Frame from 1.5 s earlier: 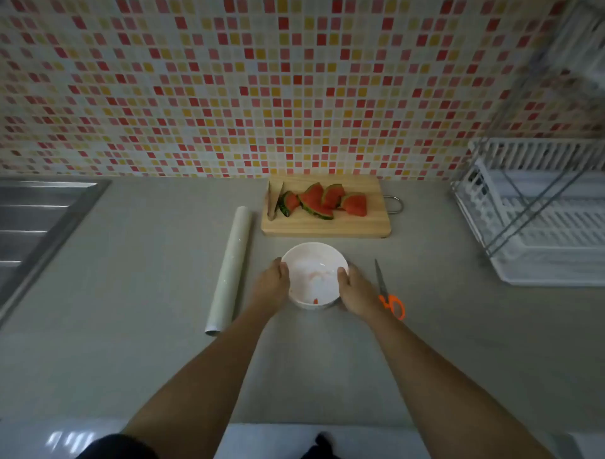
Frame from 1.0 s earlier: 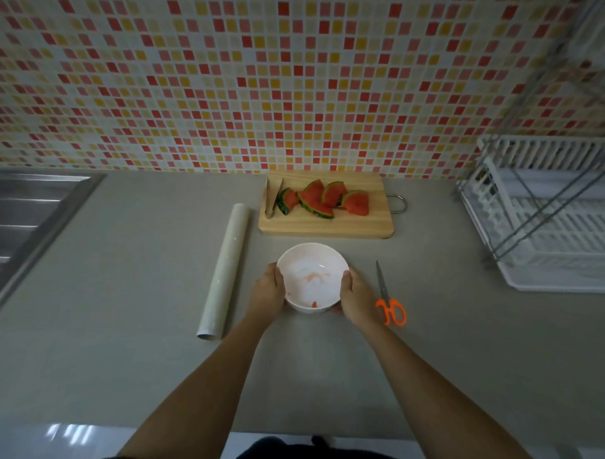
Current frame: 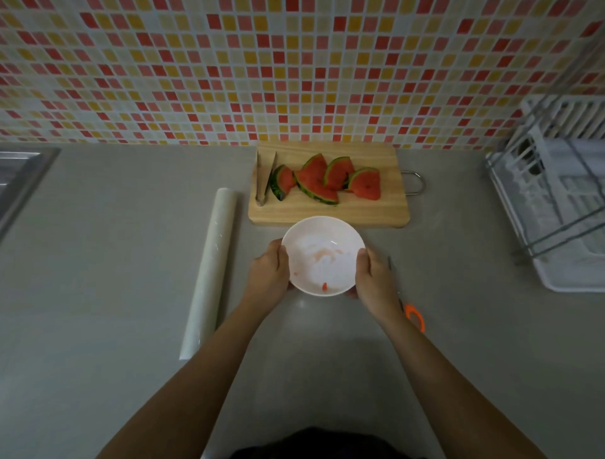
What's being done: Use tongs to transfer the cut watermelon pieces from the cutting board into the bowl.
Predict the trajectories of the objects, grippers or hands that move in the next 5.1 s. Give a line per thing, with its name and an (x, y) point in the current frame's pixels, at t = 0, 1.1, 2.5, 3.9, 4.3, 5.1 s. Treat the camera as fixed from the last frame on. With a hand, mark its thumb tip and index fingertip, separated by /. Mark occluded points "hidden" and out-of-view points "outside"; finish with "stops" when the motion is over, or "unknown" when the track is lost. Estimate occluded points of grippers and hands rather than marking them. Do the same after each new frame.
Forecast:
white bowl: (323, 256) (325, 244) stops
metal tongs: (264, 180) (269, 155) (339, 175) (296, 183) (314, 169) (287, 207)
watermelon slice: (338, 172) (338, 172) (338, 172) (338, 172) (343, 171) (330, 219)
left hand: (282, 242)/(288, 239) (263, 171)/(274, 175) (332, 174)/(319, 184) (283, 177)/(275, 196) (307, 174)/(302, 183) (268, 205)/(268, 216)
right hand: (362, 249)/(348, 249) (361, 239)/(347, 238) (361, 240)/(350, 238) (366, 233)/(350, 245) stops

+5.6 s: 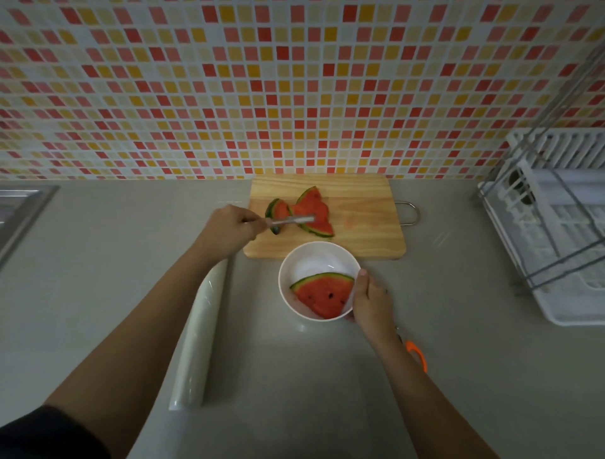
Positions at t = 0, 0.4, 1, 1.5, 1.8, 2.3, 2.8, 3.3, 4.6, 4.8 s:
metal tongs: (284, 221) (290, 225) (304, 258) (315, 251) (313, 246) (301, 255) (285, 278) (289, 256) (278, 218) (284, 210)
large watermelon slice: (314, 221) (314, 221) (325, 289) (331, 285) (329, 285) (330, 288) (329, 288) (324, 285) (322, 292) (322, 292)
left hand: (265, 219)/(262, 232) (275, 227)/(273, 239) (297, 242)/(285, 246) (301, 244)/(300, 246) (299, 236)/(307, 236) (287, 247)/(293, 245) (265, 278)/(273, 275) (274, 244)/(280, 245) (266, 218)/(265, 236) (274, 213)/(277, 230)

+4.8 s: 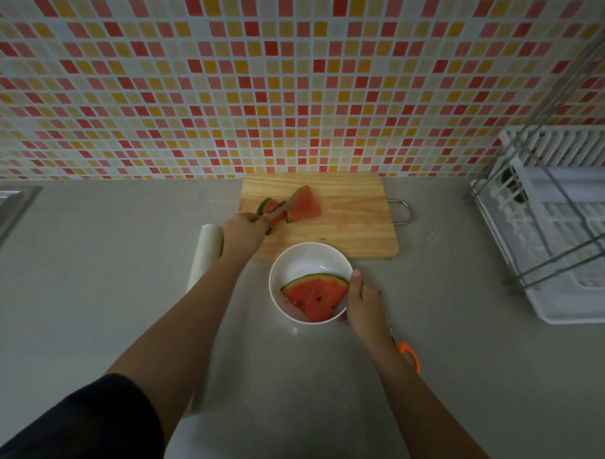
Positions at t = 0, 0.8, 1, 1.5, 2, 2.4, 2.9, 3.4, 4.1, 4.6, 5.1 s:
metal tongs: (277, 211) (267, 248) (277, 274) (251, 217) (257, 224) (272, 227) (272, 227) (259, 220) (257, 213) (267, 261) (260, 210)
watermelon slice: (302, 204) (314, 258) (317, 296) stops
small watermelon piece with dark rind: (269, 210) (269, 210) (269, 210) (269, 210) (273, 207) (299, 225) (300, 225) (277, 202) (277, 197) (303, 266) (287, 341)
left hand: (266, 214)/(269, 231) (246, 251)/(253, 251) (258, 270)/(267, 263) (237, 226)/(241, 242) (251, 232)/(246, 220) (270, 239)/(261, 222) (263, 231)/(263, 230) (257, 222)/(252, 209) (241, 223)/(242, 220) (248, 263)/(258, 258) (252, 214)/(252, 216)

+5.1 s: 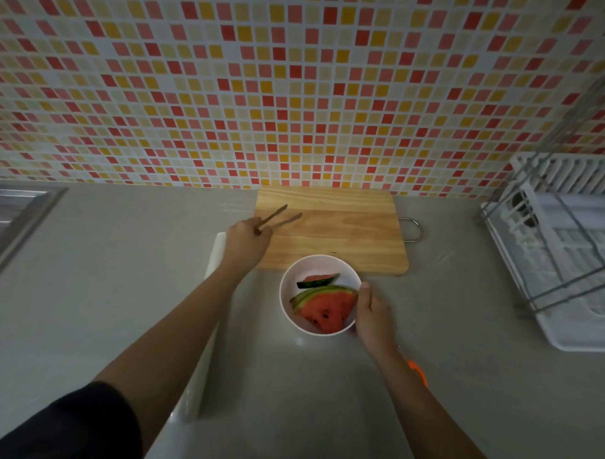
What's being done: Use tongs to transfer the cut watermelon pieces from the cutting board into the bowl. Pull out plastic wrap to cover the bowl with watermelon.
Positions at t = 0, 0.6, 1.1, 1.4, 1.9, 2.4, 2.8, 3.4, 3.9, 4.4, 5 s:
white bowl: (320, 294) (319, 289) (320, 291) (314, 337) (324, 358) stops
metal tongs: (274, 221) (277, 209) (269, 243) stops
roll of plastic wrap: (210, 341) (210, 341) (210, 341) (210, 341) (210, 341) (203, 344) (217, 303) (347, 243) (361, 243) (368, 180) (365, 134)
left hand: (266, 224)/(265, 227) (284, 223)/(268, 226) (281, 262)/(295, 272) (274, 295)/(294, 305) (187, 305)/(193, 298) (218, 306)/(214, 326) (238, 255)/(246, 267) (350, 214)/(341, 196) (353, 222)/(343, 195) (350, 205)/(335, 152) (342, 162)/(353, 142)
right hand: (367, 283)/(350, 308) (365, 283)/(349, 304) (360, 286)/(349, 279) (360, 317)/(349, 310) (366, 323)/(358, 314) (361, 321)/(353, 312) (373, 253)/(360, 244) (372, 103)/(367, 102) (412, 65)/(403, 68) (424, 54)/(410, 54) (400, 145)/(390, 135)

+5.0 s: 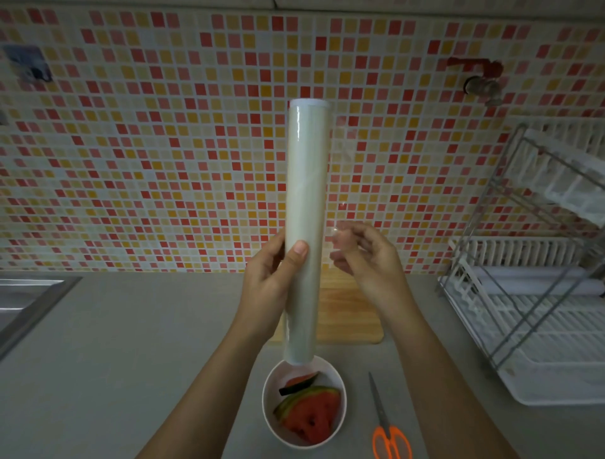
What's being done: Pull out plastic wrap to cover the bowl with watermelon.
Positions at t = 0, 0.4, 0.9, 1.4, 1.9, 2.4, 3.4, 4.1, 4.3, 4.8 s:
roll of plastic wrap: (305, 232) (302, 204) (302, 192) (299, 205) (303, 326) (300, 376) (296, 407) (302, 393) (310, 388) (313, 349)
left hand: (306, 245)/(314, 234) (303, 218)/(314, 222) (300, 207)/(315, 210) (295, 212)/(314, 218) (302, 304)/(320, 306) (296, 353)/(314, 356) (295, 367)/(303, 373) (307, 370)/(316, 365) (313, 362)/(310, 346) (315, 331)/(309, 309)
right hand: (338, 235)/(335, 230) (326, 256)/(324, 246) (311, 299)/(318, 291) (341, 298)/(328, 276) (334, 281)/(316, 296) (325, 324)/(321, 333) (351, 347)/(343, 361) (364, 351)/(350, 361) (374, 348)/(347, 362) (339, 379)/(301, 416)

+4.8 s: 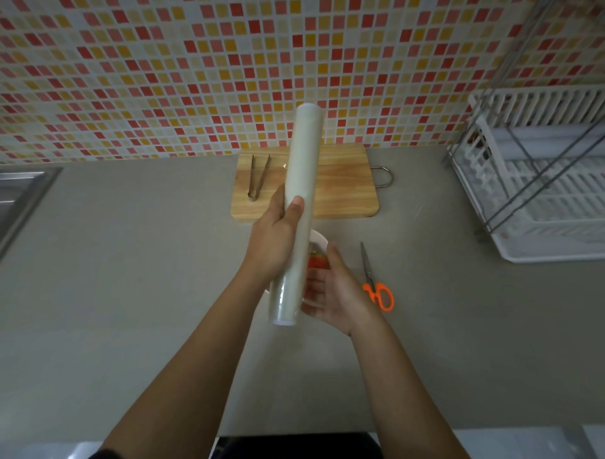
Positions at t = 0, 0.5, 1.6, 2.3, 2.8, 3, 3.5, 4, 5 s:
roll of plastic wrap: (297, 215) (286, 195) (294, 250) (288, 259) (281, 261) (277, 266) (276, 266) (279, 266) (265, 271)
left hand: (297, 195)/(292, 174) (287, 184)/(272, 158) (305, 238)/(286, 228) (291, 240)/(276, 231) (299, 240)/(265, 235) (284, 242)/(260, 239) (279, 247)/(276, 245) (287, 245)/(269, 235) (271, 247)/(254, 245)
right hand: (325, 243)/(290, 275) (335, 236)/(325, 252) (341, 276)/(329, 279) (337, 242)/(329, 249) (340, 240)/(331, 248) (340, 239)/(333, 246) (338, 242)/(331, 247) (309, 205)/(298, 222) (331, 211)/(332, 209)

